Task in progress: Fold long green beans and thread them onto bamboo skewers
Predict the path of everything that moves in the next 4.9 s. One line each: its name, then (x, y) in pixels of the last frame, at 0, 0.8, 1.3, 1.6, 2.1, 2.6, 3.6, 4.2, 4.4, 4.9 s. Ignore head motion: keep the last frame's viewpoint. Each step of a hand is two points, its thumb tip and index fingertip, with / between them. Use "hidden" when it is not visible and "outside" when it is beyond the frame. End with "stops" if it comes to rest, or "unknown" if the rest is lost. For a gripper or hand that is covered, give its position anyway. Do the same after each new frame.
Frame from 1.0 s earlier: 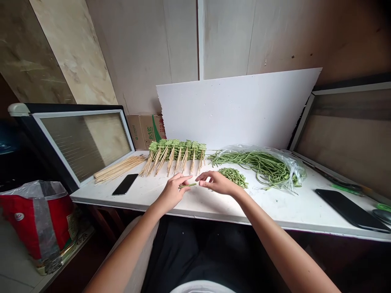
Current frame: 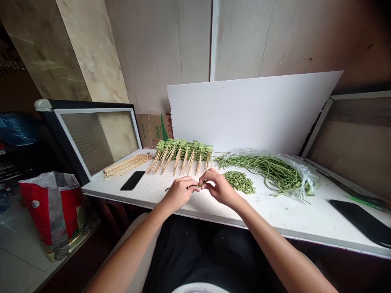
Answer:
left hand: (198, 186)/(201, 189) (198, 191)/(202, 195) (199, 192)/(203, 192) (196, 188)/(202, 185) (199, 188)/(201, 175) (197, 184)/(197, 182) (198, 187)/(199, 185) (199, 185)/(201, 186) (198, 187)/(201, 191) (198, 188)/(201, 193)
right hand: (201, 183)/(199, 185) (217, 181)/(219, 181) (217, 189)/(217, 187) (213, 188)/(214, 184) (202, 185)/(203, 188) (219, 208)/(219, 203) (205, 185)/(205, 181) (203, 183)/(201, 184) (205, 184)/(200, 186) (203, 184)/(204, 185)

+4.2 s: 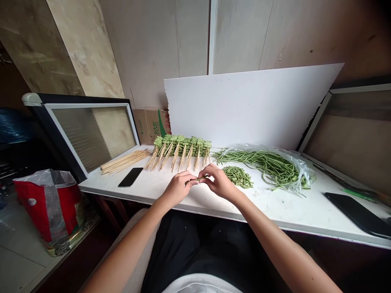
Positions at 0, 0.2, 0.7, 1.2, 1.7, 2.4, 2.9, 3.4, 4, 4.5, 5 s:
left hand: (198, 181)/(200, 182) (197, 183)/(200, 187) (196, 184)/(200, 189) (197, 187)/(198, 187) (196, 189)/(200, 177) (194, 181)/(198, 184) (194, 181)/(197, 182) (193, 181)/(198, 176) (195, 179)/(199, 178) (191, 184)/(197, 191) (193, 182)/(197, 185)
right hand: (201, 179)/(199, 180) (204, 180)/(199, 182) (201, 180)/(202, 181) (214, 183)/(215, 182) (203, 184)/(202, 183) (197, 183)/(197, 182) (201, 182)/(201, 181) (212, 183)/(214, 182) (200, 179)/(199, 178) (198, 183)/(198, 185) (209, 177)/(211, 178)

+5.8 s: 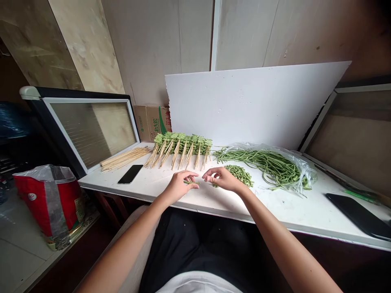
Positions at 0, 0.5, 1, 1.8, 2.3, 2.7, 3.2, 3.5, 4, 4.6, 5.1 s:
long green bean: (189, 181) (192, 178) (195, 178) (188, 180) (191, 176) (196, 174) (197, 173) (196, 174) (196, 177) (198, 178) (190, 169)
left hand: (200, 185)/(199, 176) (198, 180)/(198, 178) (198, 179)/(198, 182) (197, 179)/(197, 185) (192, 170)/(193, 173) (197, 173)/(197, 172) (198, 175)/(198, 172) (197, 173)/(197, 172) (197, 175)/(198, 180) (199, 181)/(194, 183) (191, 170)/(192, 171)
right hand: (204, 179)/(204, 181) (201, 177)/(202, 178) (202, 177)/(200, 179) (205, 176)/(206, 178) (210, 181)/(212, 181) (199, 178)/(199, 176) (200, 175)/(199, 174) (198, 177)/(199, 175) (198, 177)/(198, 179) (200, 177)/(199, 179) (223, 165)/(224, 167)

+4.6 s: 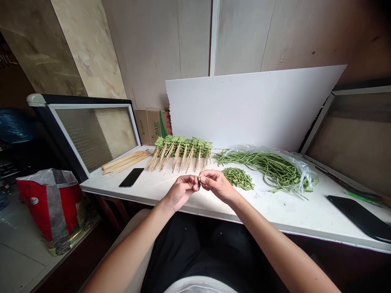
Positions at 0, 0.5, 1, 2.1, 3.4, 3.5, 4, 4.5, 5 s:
long green bean: (199, 181) (191, 172) (197, 176) (200, 180) hidden hidden hidden hidden hidden
bamboo skewer: hidden hidden hidden hidden hidden (177, 166) (194, 163) (198, 163) (198, 163)
short green bean piece: hidden hidden hidden hidden (211, 163) (214, 160) (222, 156) stops
left hand: (199, 184)/(194, 186) (192, 173)/(193, 174) (197, 177)/(200, 177) (199, 181)/(200, 182) (168, 179)/(168, 182) (171, 176)/(172, 178) (181, 170)/(181, 171) stops
right hand: (200, 180)/(199, 182) (223, 168)/(225, 170) (232, 169)/(234, 173) (203, 182)/(201, 181) (211, 167)/(209, 161) (214, 164)/(213, 161) (226, 156)/(224, 155) stops

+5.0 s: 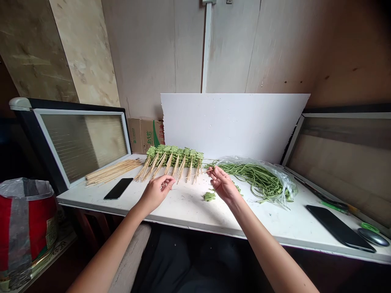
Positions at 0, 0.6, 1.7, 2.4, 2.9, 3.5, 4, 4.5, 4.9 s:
bamboo skewer: (189, 174) (189, 175) (190, 177) (190, 177) (189, 177) (190, 177) (189, 178) (189, 184) (192, 185)
short green bean piece: (213, 168) (213, 170) (211, 173) (212, 170) (210, 171) (210, 171) (205, 173) (197, 180) (195, 181)
left hand: (174, 182)/(174, 183) (175, 182)/(174, 183) (173, 182)/(174, 183) (171, 181)/(173, 183) (165, 183)/(173, 184) (168, 183)/(174, 185) (165, 186)/(175, 185) (174, 189)/(179, 193) (187, 190)/(183, 200)
right hand: (215, 170)/(214, 168) (215, 170)/(214, 169) (213, 172)/(213, 171) (214, 169)/(214, 169) (212, 170)/(212, 169) (210, 170)/(210, 169) (205, 174)/(204, 175) (197, 180)/(196, 181) (195, 183)/(194, 183)

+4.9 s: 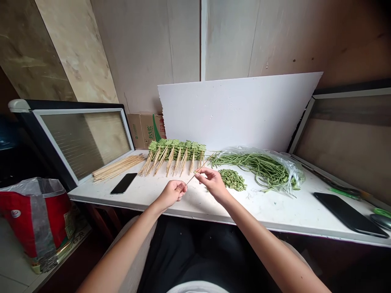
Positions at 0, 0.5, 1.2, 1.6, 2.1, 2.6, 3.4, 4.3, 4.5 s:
short green bean piece: hidden hidden hidden (210, 187) (212, 166) (213, 162) (214, 163) (204, 169) (198, 172)
left hand: (189, 182)/(185, 192) (187, 182)/(185, 186) (184, 178)/(183, 185) (185, 181)/(185, 186) (183, 178)/(184, 183) (184, 180)/(185, 185) stops
right hand: (196, 175)/(196, 175) (197, 174)/(197, 176) (209, 181)/(207, 182) (211, 186)/(209, 187) (213, 165)/(210, 164) (221, 159)/(216, 160) (218, 160)/(214, 161) (205, 167)/(202, 169) (201, 171)/(199, 172)

